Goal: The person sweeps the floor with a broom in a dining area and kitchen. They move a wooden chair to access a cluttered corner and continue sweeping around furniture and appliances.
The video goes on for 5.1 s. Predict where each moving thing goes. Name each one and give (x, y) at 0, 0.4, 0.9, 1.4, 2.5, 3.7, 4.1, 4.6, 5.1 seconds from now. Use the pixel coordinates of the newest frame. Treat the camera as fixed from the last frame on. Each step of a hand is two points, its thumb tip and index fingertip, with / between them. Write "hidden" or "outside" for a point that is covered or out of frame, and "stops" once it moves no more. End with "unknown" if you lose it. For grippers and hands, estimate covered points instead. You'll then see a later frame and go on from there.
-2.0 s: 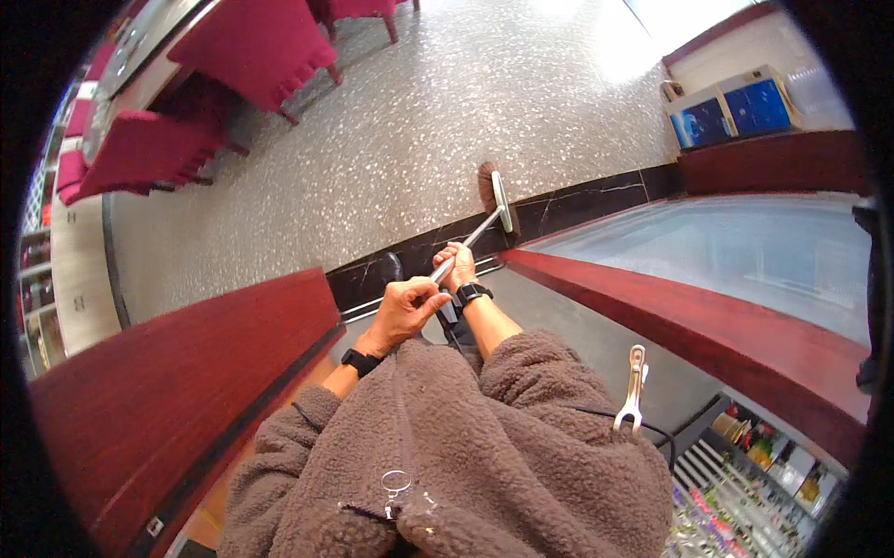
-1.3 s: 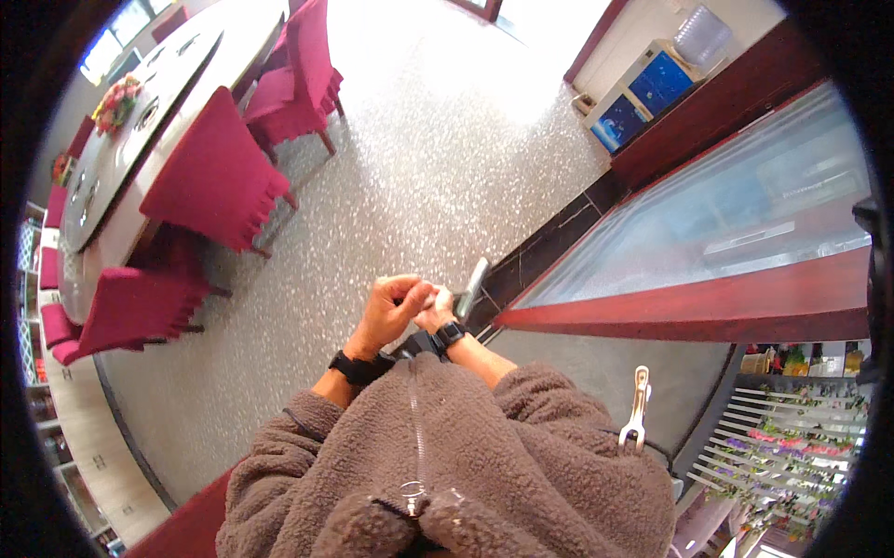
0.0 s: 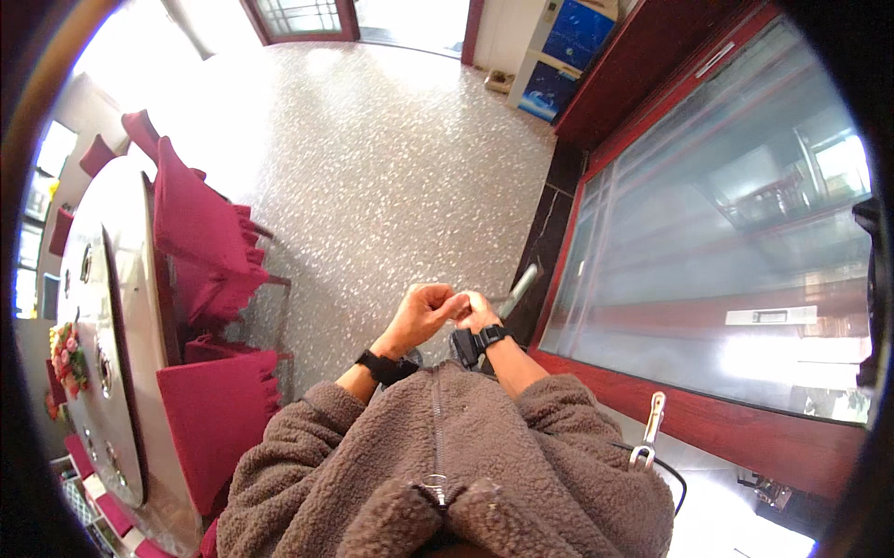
broom with metal handle, pale green head and brown bristles: (518, 290) (522, 284) (460, 148) (524, 172) (451, 70) (481, 46) (422, 38) (440, 113) (406, 125)
left hand: (463, 298)/(452, 315) (489, 248)/(474, 260) (434, 179)/(420, 191) (480, 140)/(468, 155) (446, 74)/(438, 82) (445, 37)/(446, 42) (444, 33)/(451, 40) (503, 71)/(516, 82) (438, 60)/(446, 64)
right hand: (458, 293)/(463, 300) (468, 275)/(471, 279) (406, 198)/(410, 201) (468, 183)/(473, 186) (414, 115)/(417, 117) (437, 87)/(437, 87) (416, 88)/(418, 87) (500, 164)/(488, 168) (457, 141)/(451, 146)

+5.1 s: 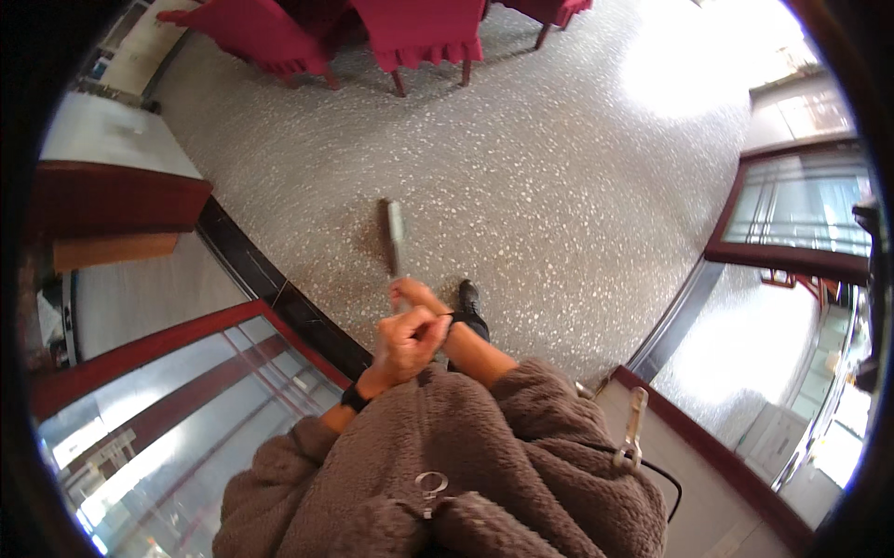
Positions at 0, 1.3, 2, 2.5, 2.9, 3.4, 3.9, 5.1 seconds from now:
broom with metal handle, pale green head and brown bristles: (394, 240) (250, 234) (410, 73) (488, 81) (303, 110) (188, 199) (183, 122) (186, 103)
left hand: (444, 319)/(432, 328) (260, 283)/(254, 297) (442, 111)/(428, 121) (386, 95)/(379, 110) (249, 135)/(245, 154) (186, 180)/(185, 195) (192, 114)/(187, 125) (153, 114)/(154, 123)
right hand: (394, 304)/(392, 294) (283, 288)/(287, 288) (424, 138)/(426, 141) (429, 137)/(428, 140) (301, 161)/(303, 167) (225, 236)/(228, 236) (208, 158)/(210, 160) (199, 133)/(202, 135)

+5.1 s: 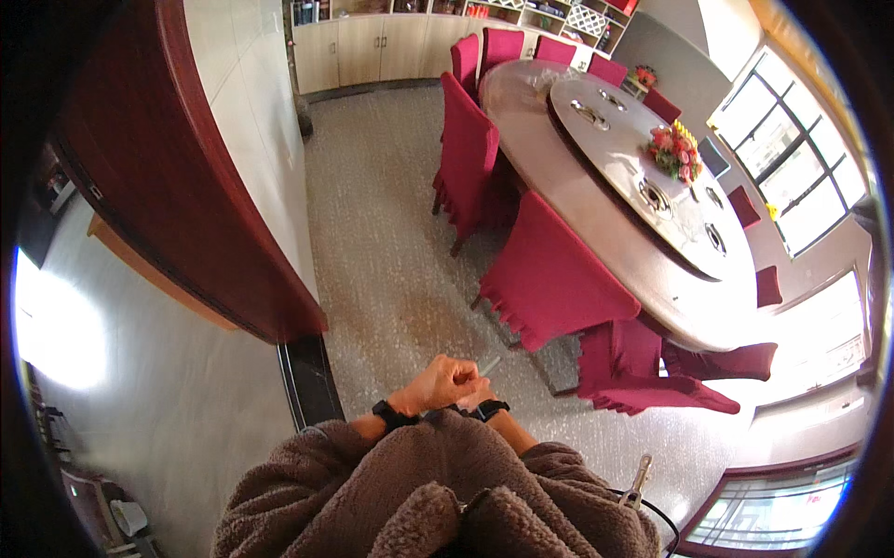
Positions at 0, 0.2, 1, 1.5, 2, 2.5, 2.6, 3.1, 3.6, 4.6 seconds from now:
broom with metal handle, pale green head and brown bristles: (487, 368) (427, 308) (394, 202) (440, 279) (539, 391) (616, 480) (627, 493) (621, 522) (596, 543) (685, 537)
left hand: (482, 384)/(469, 389) (459, 352)/(446, 355) (420, 245)/(406, 250) (445, 319)/(427, 323) (554, 380)/(530, 380) (627, 479)/(614, 478) (629, 475)/(616, 474) (658, 496)/(649, 496) (652, 530)/(649, 518) (706, 525)/(703, 519)
right hand: (447, 382)/(447, 384) (421, 334)/(420, 340) (375, 248)/(373, 254) (413, 313)/(411, 313) (481, 369)/(483, 367) (584, 456)/(576, 457) (589, 463)/(582, 462) (604, 497)/(601, 496) (597, 512)/(594, 514) (666, 512)/(667, 512)

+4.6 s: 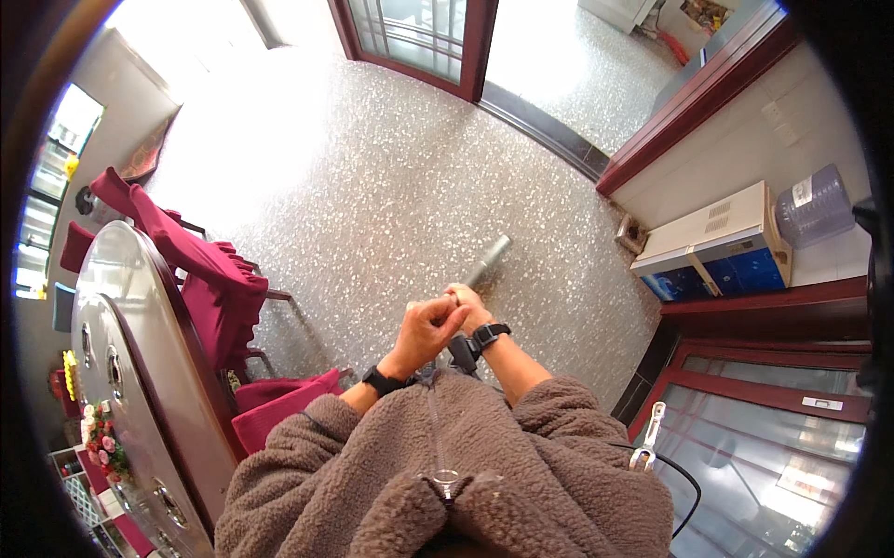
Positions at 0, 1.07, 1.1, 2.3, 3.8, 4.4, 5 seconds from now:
broom with metal handle, pale green head and brown bristles: (487, 262) (486, 153) (477, 146) (568, 122) (532, 42) (547, 30) (548, 59)
left hand: (465, 312)/(452, 320) (416, 153)/(412, 170) (411, 150)/(407, 167) (532, 77)/(525, 86) (465, 21)/(468, 30) (488, 15)/(492, 21) (498, 21)/(500, 28)
right hand: (445, 283)/(444, 290) (412, 194)/(417, 198) (403, 187)/(409, 192) (523, 135)/(526, 137) (470, 73)/(472, 78) (494, 53)/(495, 60) (495, 81)/(492, 86)

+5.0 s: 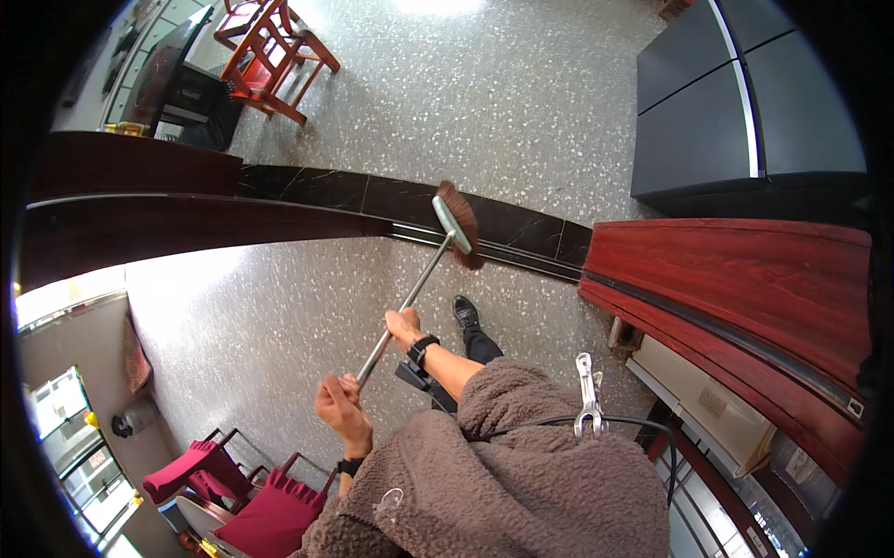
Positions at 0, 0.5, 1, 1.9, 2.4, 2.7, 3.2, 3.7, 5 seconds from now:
broom with metal handle, pale green head and brown bristles: (451, 233) (546, 235) (585, 283) (612, 130) (612, 190) (563, 124) (607, 121) (646, 122) (709, 189)
left hand: (329, 377)/(344, 396) (386, 352)/(393, 372) (566, 280)/(540, 301) (634, 226)/(612, 220) (619, 171)/(590, 178) (577, 184)/(551, 180) (537, 87)/(520, 107) (627, 78)/(612, 86) (698, 139)/(693, 152)
right hand: (391, 315)/(392, 323) (454, 286)/(448, 296) (524, 260)/(530, 268) (561, 165)/(562, 174) (525, 187)/(532, 196) (502, 160)/(508, 169) (533, 135)/(529, 142) (569, 121)/(574, 123) (678, 185)/(670, 185)

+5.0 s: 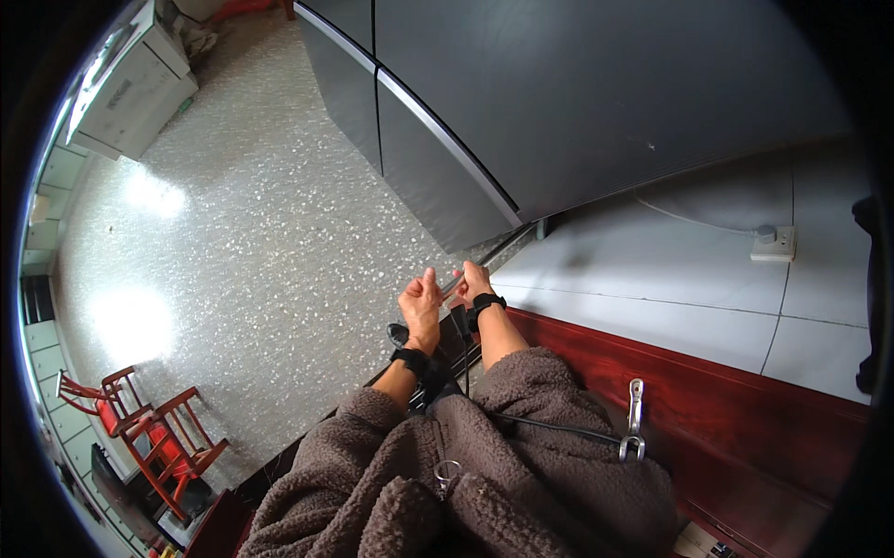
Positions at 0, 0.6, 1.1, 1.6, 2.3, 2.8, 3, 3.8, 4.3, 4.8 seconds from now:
broom with metal handle, pale green head and brown bristles: (489, 257) (462, 289) (427, 309) (301, 274) (258, 451) (232, 271) (223, 211) (229, 475) (164, 395) (147, 239)
left hand: (429, 268)/(437, 292) (321, 363)/(330, 389) (374, 340)/(376, 357) (318, 365)/(316, 373) (267, 507)/(249, 493) (235, 346)/(228, 328) (243, 332)/(237, 318) (213, 491)/(211, 486) (151, 378)/(148, 373) (131, 285)/(126, 277)
right hand: (464, 262)/(458, 271) (376, 344)/(375, 348) (388, 313)/(392, 318) (314, 307)/(319, 316) (294, 464)/(296, 468) (268, 309)/(273, 313) (271, 283)/(273, 288) (301, 472)/(298, 470) (211, 388)/(214, 388) (199, 274)/(202, 276)

